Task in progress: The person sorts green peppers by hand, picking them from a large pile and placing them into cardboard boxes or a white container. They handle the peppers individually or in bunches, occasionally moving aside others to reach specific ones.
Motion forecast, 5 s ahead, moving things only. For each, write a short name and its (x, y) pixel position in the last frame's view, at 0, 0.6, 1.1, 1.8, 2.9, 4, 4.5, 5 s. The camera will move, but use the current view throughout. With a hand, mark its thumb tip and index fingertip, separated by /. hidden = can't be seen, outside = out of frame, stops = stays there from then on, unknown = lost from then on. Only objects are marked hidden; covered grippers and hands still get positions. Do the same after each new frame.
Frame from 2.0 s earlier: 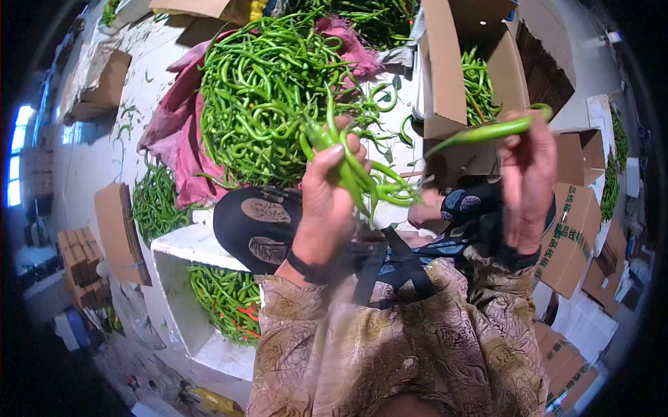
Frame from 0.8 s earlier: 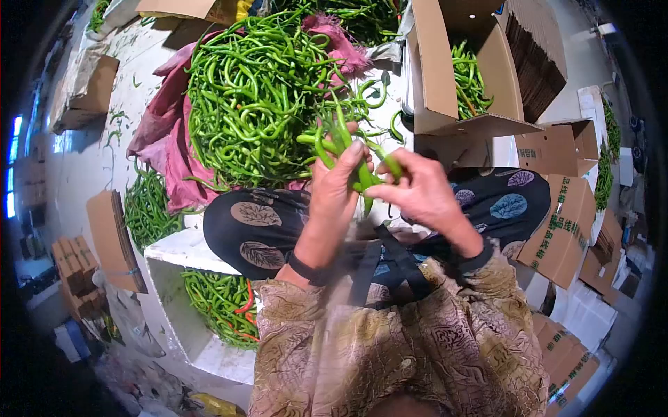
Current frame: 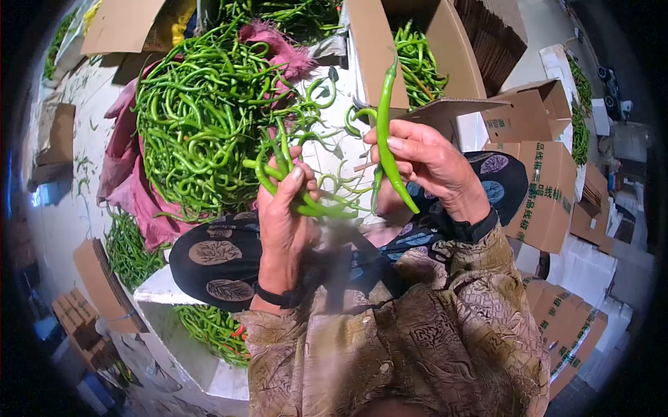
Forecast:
bunch of green peppers: (292, 186) (294, 182) (294, 194) (294, 216) (285, 196) (328, 180) (342, 161) (366, 164)
pair of green peppers: (384, 136) (324, 128) (217, 138) hidden hidden hidden hidden hidden
thin curved green pepper: hidden hidden hidden (353, 215) (423, 170) hidden hidden hidden
left hand: (297, 171)/(297, 150) (304, 164)/(299, 153) (288, 175)/(284, 162) (280, 203)/(296, 155) (266, 171)/(277, 151) (316, 176)/(313, 162) (342, 203)/(318, 163) (350, 212)/(343, 180)
right hand: (395, 142)/(369, 140) (326, 128)/(317, 135) (224, 147)/(208, 146) (336, 210)/(331, 218) (411, 133)/(400, 128) (339, 177)/(326, 169) (343, 164)/(331, 155) (381, 150)/(340, 151)

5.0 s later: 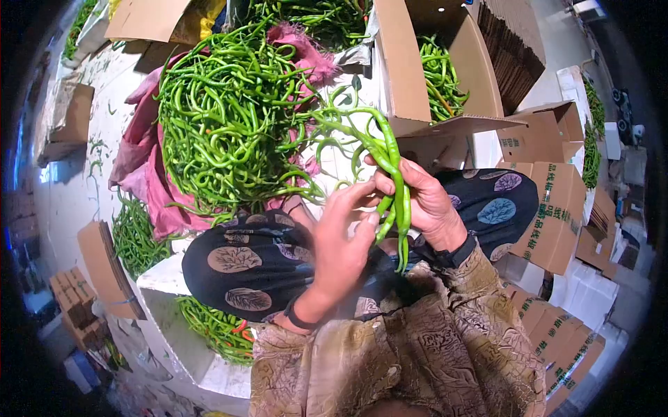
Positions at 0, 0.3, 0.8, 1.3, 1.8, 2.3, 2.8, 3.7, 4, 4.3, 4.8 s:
bunch of green peppers: (388, 172) (391, 177) (382, 195) (381, 191) (490, 119) (431, 70) hidden hidden hidden hidden hidden
slender green pepper: hidden hidden hidden hidden hidden hidden hidden (169, 186) (192, 322) hidden hidden
left hand: (372, 216)/(368, 185) (372, 211)/(366, 186) (381, 206)/(371, 184) (363, 193)/(359, 178) (275, 274)/(285, 250) (170, 212)/(171, 202) (198, 185)/(194, 176) (174, 237)/(167, 225) (218, 346)/(210, 339) (212, 212)/(211, 194) (267, 84)/(265, 88)
right hand: (405, 159)/(366, 157) (413, 167)/(372, 164) (390, 178)/(368, 168) (376, 211)/(365, 176) (494, 136)/(472, 96) (449, 24)/(437, 25) (369, 209)/(358, 208) (310, 173)/(304, 177) (311, 178)/(304, 184) (317, 168)/(312, 174) (323, 165)/(321, 173)

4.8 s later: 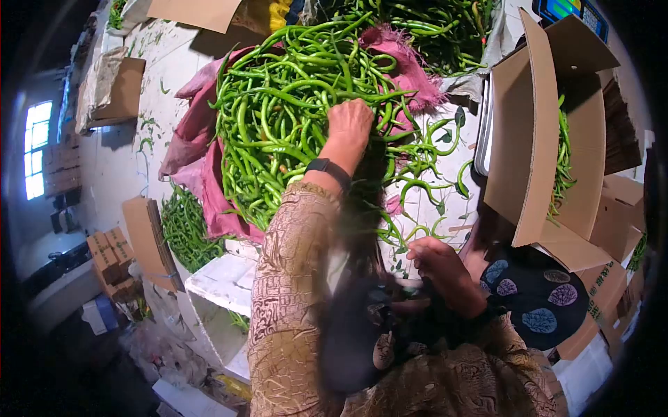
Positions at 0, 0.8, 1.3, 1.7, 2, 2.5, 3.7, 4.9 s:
long curled green pepper: hidden (279, 210) (220, 306) (242, 304) (261, 296) (472, 286) hidden hidden
small handful of green peppers: hidden hidden hidden hidden hidden hidden (325, 172) (425, 192)
left hand: (361, 114)/(358, 116) (263, 250)/(280, 218) (219, 313)/(222, 297) (227, 301)/(233, 294) (241, 293)/(253, 278) (368, 274)/(375, 256) (317, 198)/(328, 178) (396, 184)/(397, 177)
right hand: (416, 249)/(410, 249) (407, 263)/(398, 261) (396, 267)/(391, 264) (396, 267)/(391, 266) (362, 277)/(356, 272) (460, 288)/(452, 275) (407, 293)/(397, 278) (451, 207)/(448, 203)

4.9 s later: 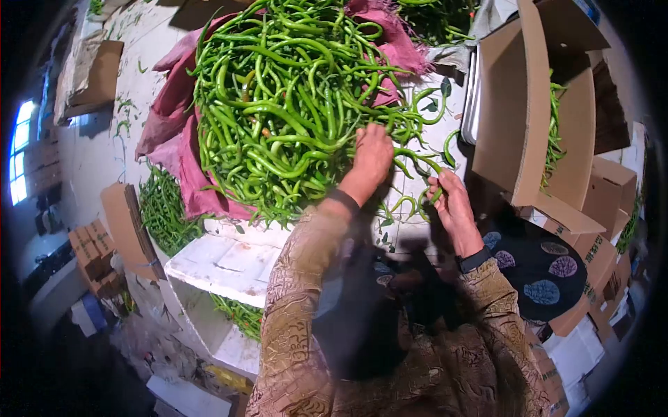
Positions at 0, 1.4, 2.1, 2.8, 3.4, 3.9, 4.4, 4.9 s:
small handful of green peppers: (412, 158) (374, 186) hidden hidden hidden hidden hidden hidden
large bunch of long peppers: hidden hidden hidden (299, 151) (306, 149) (282, 133) (179, 330) (407, 320)
long arched green pepper: hidden hidden hidden hidden hidden hidden (595, 98) (590, 196)
red and olive-brown pepper: hidden hidden hidden hidden (277, 101) (262, 75) outside (514, 150)
red-tipped green pepper: hidden hidden hidden hidden hidden hidden (40, 141) (365, 304)
long straight green pepper: hidden hidden hidden hidden (243, 120) (220, 134) (137, 343) (367, 356)
left hand: (382, 151)/(382, 144) (382, 215)/(382, 224) (290, 198)/(248, 177) (296, 164)/(265, 144) (313, 168)/(303, 138) (308, 183)/(295, 116) (140, 387)/(130, 240) (351, 387)/(394, 301)
right hand: (440, 173)/(436, 170) (369, 188)/(368, 160) (573, 178)/(576, 130) (322, 138)/(313, 137) (325, 171)/(330, 142) (343, 217)/(318, 154) (588, 269)/(590, 162) (582, 264)/(578, 233)

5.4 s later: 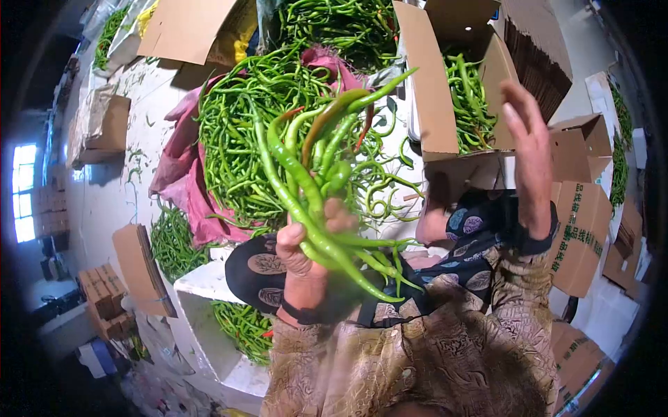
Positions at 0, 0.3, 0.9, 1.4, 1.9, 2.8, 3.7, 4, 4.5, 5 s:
large bunch of long peppers: (318, 198) (324, 205) (346, 209) (352, 210) (357, 224) (366, 218) (368, 230) (375, 237) (371, 226) (347, 224)
red and olive-brown pepper: (344, 101) (365, 107) (419, 91) (452, 79) (532, 34) (462, 77) stops
red-tipped green pepper: (290, 167) (295, 168) (332, 176) (335, 162) (369, 160) (513, 106) hidden hidden hidden hidden
long straight green pepper: (297, 214) (302, 224) (331, 217) (323, 216) (331, 226) (347, 225) (353, 215) (360, 215) (477, 139) (485, 97)
long hooked green pepper: hidden hidden hidden hidden hidden hidden hidden hidden (390, 182) (337, 193)
left hand: (293, 230)/(309, 179) (292, 237)/(325, 191) (317, 241)/(348, 190) (314, 242)/(347, 193) (322, 253)/(348, 207) (342, 238)/(352, 200) (367, 229)/(375, 203) (372, 228)/(380, 201) (358, 212)/(369, 192) (315, 191)/(338, 173)
right hand: (507, 104)/(506, 85) (413, 135)/(406, 106) (450, 119)/(439, 124) (492, 113)/(473, 109) (546, 76)/(534, 67) (499, 107)/(479, 103) (409, 215)/(404, 212) (403, 231)/(401, 225) (472, 159)/(453, 150) (399, 241)/(399, 217)

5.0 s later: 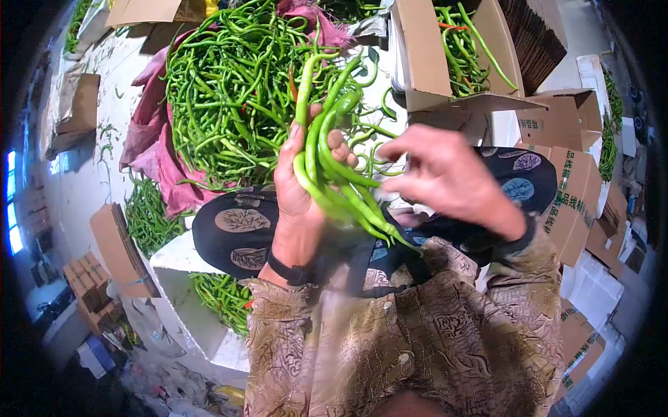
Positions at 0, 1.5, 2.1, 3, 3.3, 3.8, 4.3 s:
large bunch of long peppers: (329, 167) (335, 171) (353, 156) (330, 161) (336, 158) (353, 144) (354, 154)
short curved green pepper: (332, 162) (531, 15) (491, 16) (491, 16) (491, 16) hidden hidden
long hooked green pepper: (316, 130) (334, 137) (359, 136) (530, 71) (498, 43) hidden hidden
left hand: (290, 128)/(317, 106) (313, 146)/(334, 102) (344, 152)/(350, 115) (312, 133)/(314, 120) (318, 131)/(321, 117) (336, 118)/(335, 111) (336, 123)/(335, 114)
right hand: (393, 185)/(391, 156) (531, 26)/(524, 21) (360, 104)/(359, 121) (542, 24)/(514, 24) (510, 29)/(505, 37) (498, 26)/(493, 21) (512, 33)/(511, 18)

